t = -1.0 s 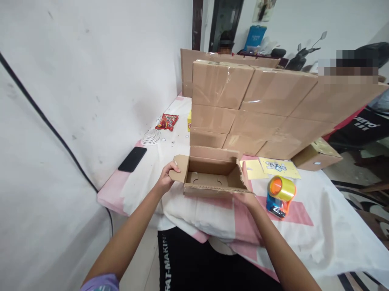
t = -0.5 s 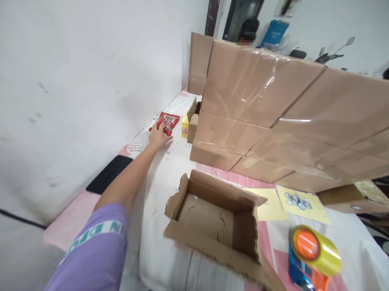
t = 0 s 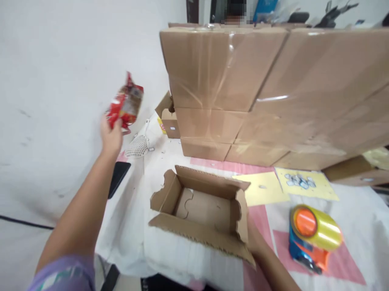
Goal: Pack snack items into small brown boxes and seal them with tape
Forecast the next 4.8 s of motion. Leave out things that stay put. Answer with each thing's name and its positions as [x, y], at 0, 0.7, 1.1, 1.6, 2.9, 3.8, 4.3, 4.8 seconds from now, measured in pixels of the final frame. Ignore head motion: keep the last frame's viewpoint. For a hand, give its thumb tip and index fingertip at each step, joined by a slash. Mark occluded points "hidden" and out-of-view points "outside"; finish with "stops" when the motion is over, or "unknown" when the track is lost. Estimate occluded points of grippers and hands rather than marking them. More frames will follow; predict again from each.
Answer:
small brown cardboard box: [204, 212] [199, 202] [201, 204] [204, 205] [197, 202] [193, 209] [205, 218] [199, 219]
red snack packet: [126, 103] [218, 242] [226, 229] [219, 218] [203, 211] [210, 234] [210, 234] hidden
left hand: [123, 121]/[115, 114] [181, 223]/[187, 199] [195, 223]/[199, 191] [193, 213]/[199, 180] [184, 202]/[189, 182] [190, 217]/[188, 202] unknown
right hand: [225, 236]/[233, 195] [225, 244]/[243, 197] [228, 248]/[237, 201] [227, 246]/[238, 201] [230, 261]/[247, 200] [229, 262]/[244, 202] [247, 257]/[237, 233] [248, 240]/[236, 217]

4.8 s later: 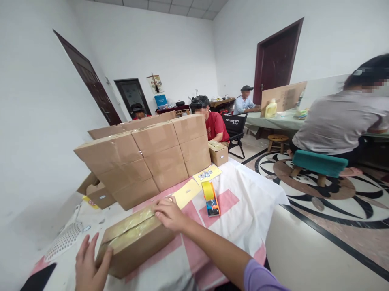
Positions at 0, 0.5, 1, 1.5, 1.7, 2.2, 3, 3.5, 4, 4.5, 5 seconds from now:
orange and blue tape dispenser with yellow roll: [210, 199] [210, 199] [207, 206] [201, 226] [204, 220] [201, 228] [202, 238] [207, 244] [204, 247] [202, 250] [202, 250]
left hand: [112, 246]/[102, 229] [141, 241]/[133, 226] [155, 239]/[151, 231] [196, 247]/[200, 250] [202, 255]/[207, 267] [200, 268]/[205, 281] [201, 289]/outside outside outside outside outside
right hand: [154, 213]/[149, 209] [214, 188]/[218, 179] [202, 204]/[203, 202] [203, 221]/[205, 228] [211, 213]/[209, 221] [212, 210]/[208, 222] [212, 215]/[209, 228] [216, 220]/[214, 234] [212, 223]/[212, 236] [211, 224]/[205, 236] [212, 223]/[207, 238]

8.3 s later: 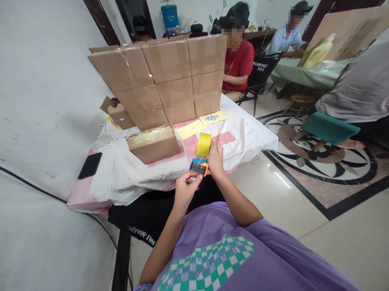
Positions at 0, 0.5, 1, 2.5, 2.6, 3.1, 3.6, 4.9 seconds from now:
orange and blue tape dispenser with yellow roll: [202, 154] [216, 140] [213, 137] stops
short strip of clear tape: hidden [191, 179] [183, 177] [134, 139] [134, 140] [135, 140] [136, 138] hidden
left hand: [202, 175]/[200, 179] [192, 175]/[191, 175] [184, 172]/[180, 166] [128, 143]/[134, 138] [128, 142]/[134, 137] [133, 143]/[134, 137] [133, 141]/[134, 137] [132, 140]/[136, 138]
right hand: [213, 137]/[207, 146] [223, 126]/[218, 135] [216, 135]/[217, 138] [135, 134]/[137, 138] [135, 134]/[138, 138] [137, 135]/[139, 139] [137, 136]/[139, 138] [184, 121]/[184, 123]

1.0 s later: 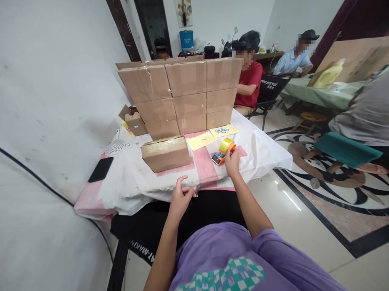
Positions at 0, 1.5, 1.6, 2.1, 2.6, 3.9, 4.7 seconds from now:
short strip of clear tape: [193, 192] [147, 148] [147, 149] [148, 149] [149, 147] hidden hidden
left hand: [195, 187]/[190, 180] [141, 151]/[147, 147] [141, 151]/[147, 146] [145, 152]/[146, 145] [146, 150]/[147, 146] [145, 149]/[148, 147] [143, 151]/[147, 152]
right hand: [228, 151]/[229, 153] [148, 144]/[150, 147] [149, 144]/[151, 147] [150, 145]/[151, 149] [150, 145]/[151, 147] [197, 134]/[196, 135] [218, 134]/[216, 135]

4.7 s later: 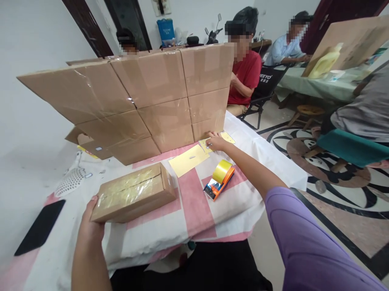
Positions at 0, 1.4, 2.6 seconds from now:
small brown cardboard box: [134, 193] [135, 193] [121, 231]
left hand: [98, 196]/[106, 195] [101, 196]/[103, 200] [186, 214]/[187, 217]
right hand: [210, 147]/[207, 147] [208, 143]/[210, 145] [200, 231]/[186, 218]

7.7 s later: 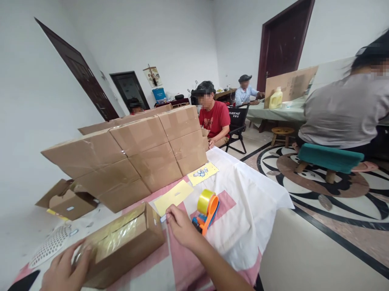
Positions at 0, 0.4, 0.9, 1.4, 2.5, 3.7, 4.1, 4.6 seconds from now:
small white and blue label sticker: [163, 218] [161, 218] [157, 243] [155, 244] [155, 245] [154, 248] stops
left hand: [88, 242]/[86, 241] [96, 236]/[92, 232] [104, 235]/[96, 230] [103, 236]/[95, 230] [105, 236]/[96, 229] [108, 271]/[105, 247] [153, 254]/[121, 248] [150, 255]/[130, 252]
right hand: [168, 217]/[166, 221] [167, 216]/[165, 220] [161, 238]/[158, 241] [157, 243]/[157, 243] [154, 244]/[155, 220] [152, 257]/[155, 229] stops

